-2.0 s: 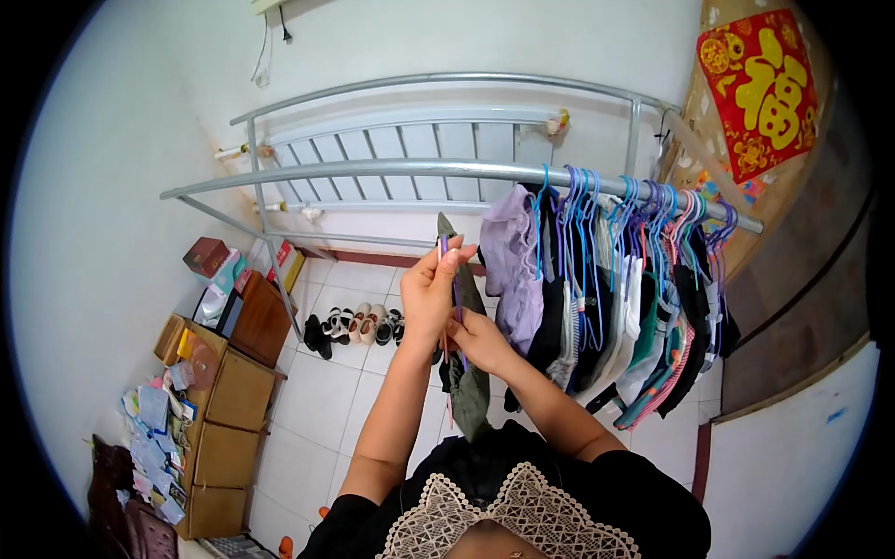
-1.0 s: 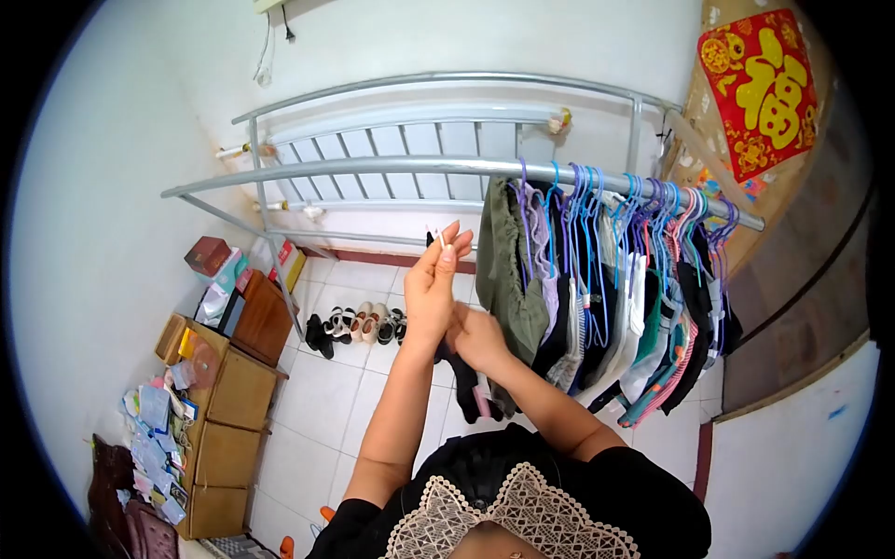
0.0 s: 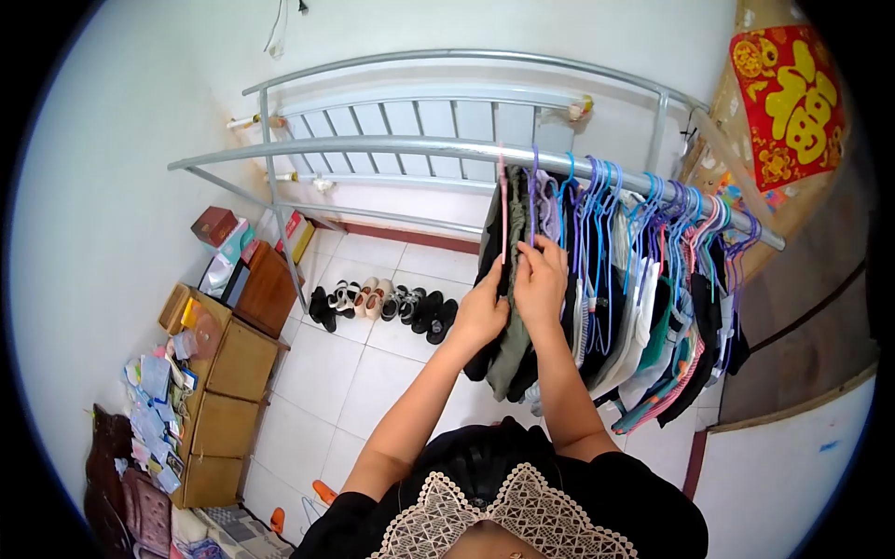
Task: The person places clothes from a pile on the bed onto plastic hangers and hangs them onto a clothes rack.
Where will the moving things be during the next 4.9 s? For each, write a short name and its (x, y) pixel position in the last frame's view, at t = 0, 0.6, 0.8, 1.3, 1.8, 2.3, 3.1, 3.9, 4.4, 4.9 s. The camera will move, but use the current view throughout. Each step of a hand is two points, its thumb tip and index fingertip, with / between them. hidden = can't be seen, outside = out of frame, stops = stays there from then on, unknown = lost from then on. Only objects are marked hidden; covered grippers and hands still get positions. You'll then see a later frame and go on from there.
olive green garment on purple hanger: (516, 279) (491, 234) (491, 234) (491, 234) hidden hidden hidden hidden hidden hidden
black garment on pink hanger: (492, 259) (516, 258) (521, 258) (521, 258) hidden hidden hidden hidden hidden hidden
left hand: (510, 300)/(500, 256) (515, 314)/(502, 300) (511, 322)/(499, 305) (367, 412)/(345, 397) outside outside outside unknown
right hand: (531, 256)/(531, 241) (531, 261)/(528, 245) (525, 270)/(516, 259) (367, 406)/(358, 407) outside outside outside unknown

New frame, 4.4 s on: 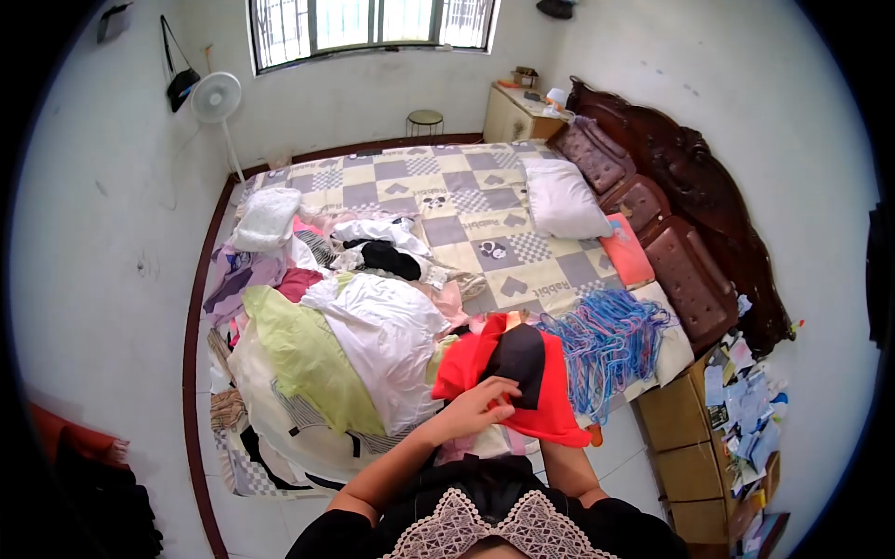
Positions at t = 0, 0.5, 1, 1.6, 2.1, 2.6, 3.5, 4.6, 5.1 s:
red T-shirt with black print: (510, 377) (527, 380) (510, 375) (507, 393) (506, 346) (482, 373) (476, 358) (490, 361) (508, 381)
left hand: (509, 409)/(514, 396) (513, 356)/(508, 348) (561, 373)/(534, 357) (513, 368)/(510, 368) (436, 346)/(455, 332) (541, 353)/(542, 347) (470, 364)/(480, 350) (478, 355)/(461, 351) (505, 365)/(509, 363)
right hand: (544, 356)/(527, 341) (543, 350)/(525, 333) (540, 332)/(516, 335) (515, 356)/(507, 360) (591, 312)/(579, 316) (520, 377)/(517, 348) (536, 394)/(520, 386) (526, 349)/(512, 338) (516, 376)/(511, 349)

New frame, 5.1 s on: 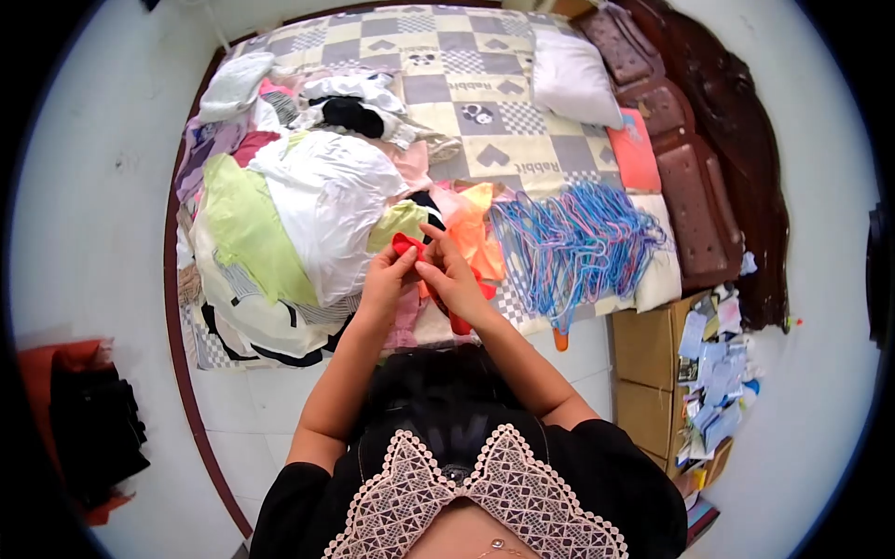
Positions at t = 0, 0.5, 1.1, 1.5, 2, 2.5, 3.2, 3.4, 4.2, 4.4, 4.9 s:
red T-shirt with black print: (427, 266) (460, 241) (491, 232) (499, 247) (502, 251) (494, 243) (491, 198) (506, 186) (507, 158) (478, 207) (493, 211)
blue plastic hanger: hidden hidden hidden hidden (522, 238) (528, 230) (533, 220) (536, 211) (528, 174) (501, 191) (548, 169)
left hand: (411, 246)/(420, 244) (437, 223)/(442, 223) (471, 209)/(475, 213) (483, 228)/(484, 236) (478, 232)/(479, 239) (467, 221)/(469, 225) (513, 213)/(512, 207) (513, 225)/(514, 209) (492, 268)/(476, 229) (447, 212)/(431, 164) (373, 225)/(369, 213)
right hand: (421, 263)/(422, 228) (469, 248)/(470, 237) (503, 214)/(497, 219) (510, 235)/(512, 228) (528, 263)/(533, 255) (532, 253)/(545, 244) (532, 230)/(524, 226) (528, 205)/(521, 210) (513, 166)/(510, 179) (499, 193)/(500, 197) (542, 164)/(540, 164)

